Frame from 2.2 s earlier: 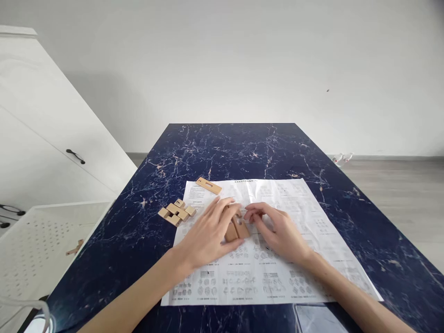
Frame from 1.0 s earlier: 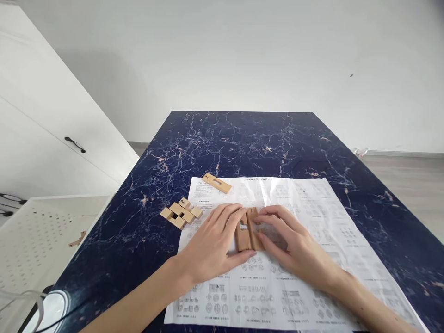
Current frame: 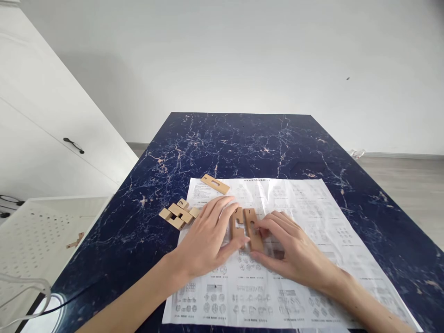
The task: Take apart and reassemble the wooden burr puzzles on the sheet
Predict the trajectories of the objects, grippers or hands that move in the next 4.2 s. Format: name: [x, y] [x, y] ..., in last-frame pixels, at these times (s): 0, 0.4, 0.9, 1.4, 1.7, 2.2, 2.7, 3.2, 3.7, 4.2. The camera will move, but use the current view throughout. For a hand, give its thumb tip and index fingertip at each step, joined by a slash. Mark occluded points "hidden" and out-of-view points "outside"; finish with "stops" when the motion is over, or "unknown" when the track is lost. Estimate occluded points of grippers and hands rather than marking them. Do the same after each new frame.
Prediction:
flat notched wooden slat marked 3: [237, 225] [237, 231] [239, 244] [232, 245] [229, 216] [238, 219] [247, 215] [246, 213] [244, 212] [247, 210]
flat slotted wooden slat marked 2: [215, 184] [215, 184] [215, 184] [215, 184] [215, 185] [232, 186] [258, 201] [258, 203] [249, 212] [254, 210]
flat wooden slat with C-shaped notch: [253, 229] [253, 214] [231, 209] [208, 204] stops
left hand: [248, 241]/[243, 206] [255, 254]/[248, 210] [264, 277]/[248, 214] [264, 283]/[238, 215] [237, 229]/[237, 202] [249, 240]/[245, 202] [245, 224]/[244, 215] [242, 218]/[250, 214] [244, 219]/[249, 219] [248, 224]/[249, 243]
right hand: [253, 247]/[254, 235] [259, 233]/[252, 220] [255, 239]/[241, 227] [221, 213]/[212, 200] [219, 193]/[222, 191] [238, 189]/[240, 191] [266, 215]/[264, 211] [268, 216]/[262, 209] [264, 226]/[258, 226] [268, 223]/[263, 221]

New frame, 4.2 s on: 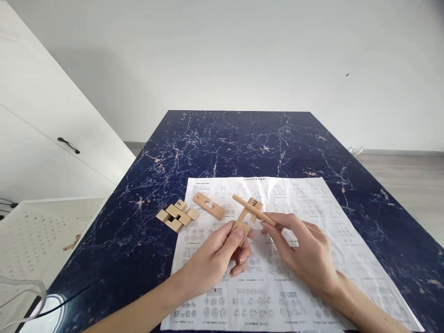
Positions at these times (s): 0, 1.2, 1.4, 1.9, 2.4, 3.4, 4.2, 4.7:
flat notched wooden slat marked 3: [248, 212] [246, 211] [238, 206] [239, 210] [230, 205] [226, 245] [234, 263] [235, 276]
flat slotted wooden slat marked 2: [254, 211] [245, 225] [236, 221] [237, 225] [229, 214] [225, 229] [236, 240] [239, 250]
flat wooden slat with C-shaped notch: [209, 205] [209, 205] [209, 205] [207, 204] [262, 177] [256, 218] [239, 240] [235, 247]
left hand: [249, 226]/[250, 245] [245, 227]/[248, 249] [238, 225]/[239, 248] [237, 230]/[236, 252] [232, 222]/[237, 239] [239, 230]/[247, 211] [246, 235]/[255, 220] [250, 249]/[257, 230]
right hand: [269, 224]/[264, 223] [261, 239]/[256, 233] [255, 236]/[249, 230] [218, 219]/[227, 223] [272, 186]/[266, 204] [271, 230]/[282, 272] [250, 247]/[248, 288] [249, 264]/[246, 294]

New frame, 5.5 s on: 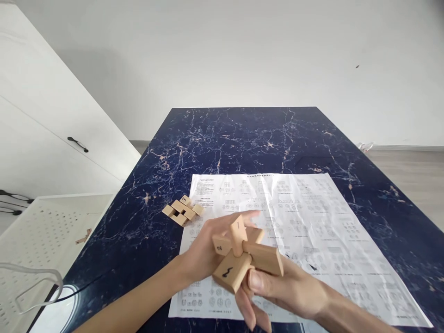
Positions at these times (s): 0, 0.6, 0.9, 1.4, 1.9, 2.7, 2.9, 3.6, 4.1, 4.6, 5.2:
flat notched wooden slat marked 3: [234, 265] [317, 178] [330, 195] stops
flat slotted wooden slat marked 2: [250, 253] [319, 180] [334, 195] [326, 189] stops
flat wooden slat with C-shaped notch: [239, 240] [319, 176] [333, 196] [323, 187] stops
notched square wooden bar marked 1: [178, 211] [178, 211] [184, 214] [186, 214] [249, 231] [244, 226] [244, 226] [244, 226] [244, 226] [245, 223] [235, 211]
notched square wooden bar marked 2: [170, 218] [170, 218] [179, 223] [181, 224] [241, 236] [228, 210] [229, 206] [207, 207] [218, 201] hidden hidden
notched square wooden bar marked 3: [182, 207] [182, 207] [189, 213] [193, 211] [257, 228] [254, 225] [254, 224] [272, 211] [277, 205] [264, 229] [279, 214]
right hand: [247, 274]/[237, 299] [320, 184]/[313, 197] [334, 209]/[338, 231] [256, 240]/[263, 253] [269, 203]/[272, 220] [262, 221]/[261, 214] [254, 244]/[248, 207] [266, 222]/[266, 198] [268, 210]/[278, 224] [249, 235]/[259, 236] [279, 203]/[267, 221]

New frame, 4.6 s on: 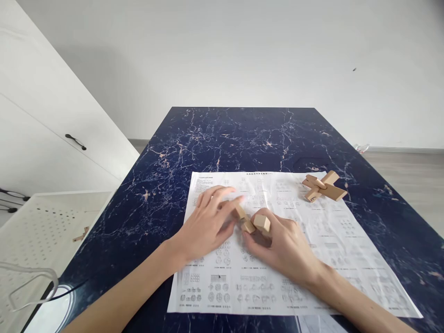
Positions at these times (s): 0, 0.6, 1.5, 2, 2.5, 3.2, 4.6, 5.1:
notched square wooden bar marked 1: [244, 219] [234, 206] [247, 223] [250, 230] [254, 240] [257, 242] [212, 191] [235, 209]
notched square wooden bar marked 2: hidden hidden [220, 207] [220, 207] [220, 207] [220, 207] [220, 207] [237, 229]
notched square wooden bar marked 3: [262, 225] [277, 210] [264, 222] [253, 233] [251, 237] [251, 234] [206, 182] [231, 199]
left hand: [236, 219]/[245, 200] [239, 208]/[250, 209] [251, 219]/[246, 232] [250, 215]/[254, 233] [255, 224]/[255, 244] [264, 245]/[260, 246] [204, 179]/[221, 194] [229, 194]/[241, 208]
right hand: [248, 231]/[257, 232] [277, 199]/[265, 217] [271, 215]/[258, 221] [262, 224]/[258, 229] [257, 230]/[262, 232] [256, 224]/[265, 232] [256, 223]/[257, 230] [238, 248]/[234, 218]

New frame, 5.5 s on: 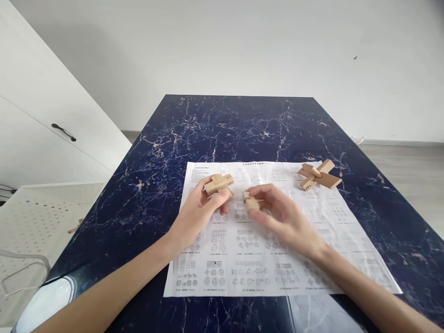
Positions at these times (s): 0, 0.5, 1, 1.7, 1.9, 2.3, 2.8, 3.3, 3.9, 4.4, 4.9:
notched square wooden bar marked 1: [219, 185] [233, 201] [237, 207] [238, 208] [240, 210] [235, 203] [226, 192] [240, 213] [245, 221] [243, 218] [246, 230]
notched square wooden bar marked 2: [253, 202] [259, 204] [256, 213] [259, 217] [258, 217] [263, 213] [262, 212] [255, 220] [250, 222] [246, 217] [249, 229]
notched square wooden bar marked 3: [219, 184] [231, 193] [235, 198] [236, 199] [238, 201] [232, 195] [223, 186] [238, 204] [242, 212] [239, 208] [242, 219]
left hand: [231, 190]/[230, 184] [250, 224]/[237, 182] [252, 228]/[241, 186] [254, 230]/[241, 188] [254, 231]/[243, 189] [250, 223]/[236, 185] [242, 211]/[228, 178] [249, 230]/[245, 193] [253, 237]/[254, 202] [254, 240]/[249, 195] [260, 261]/[259, 210]
right hand: [248, 211]/[248, 199] [266, 207]/[246, 195] [261, 209]/[252, 218] [257, 203]/[245, 224] [261, 211]/[243, 221] [276, 212]/[245, 210] [274, 207]/[243, 205] [259, 219]/[237, 209] [254, 226]/[232, 215] [259, 209]/[248, 200] [256, 222]/[260, 236]

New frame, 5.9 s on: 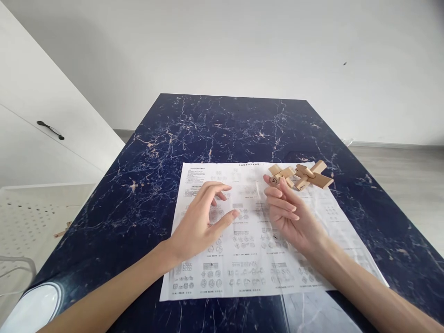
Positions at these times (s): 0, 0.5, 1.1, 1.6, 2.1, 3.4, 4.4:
flat notched wooden slat marked 3: [316, 178] [316, 178] [316, 178] [316, 178] [316, 178] [316, 178] [343, 164]
flat slotted wooden slat marked 2: [312, 175] [312, 175] [312, 175] [312, 175] [312, 175] [312, 175] [343, 162]
flat wooden slat with C-shaped notch: [308, 172] [308, 172] [308, 172] [308, 172] [308, 172] [308, 172] [336, 168]
notched square wooden bar marked 1: [280, 175] [291, 175] stops
notched square wooden bar marked 2: [276, 179] [288, 174] stops
notched square wooden bar marked 3: [282, 175] [291, 173] stops
left hand: [238, 212]/[234, 191] [237, 212]/[239, 211] [237, 226]/[235, 232] [237, 226]/[234, 232] [237, 226]/[234, 232] [239, 226]/[240, 230] [238, 229]/[239, 231]
right hand: [277, 177]/[272, 177] [255, 194]/[254, 205] [236, 226]/[238, 236] [235, 226]/[238, 237] [235, 228]/[238, 238] [265, 202]/[260, 203] [352, 160]/[347, 155]

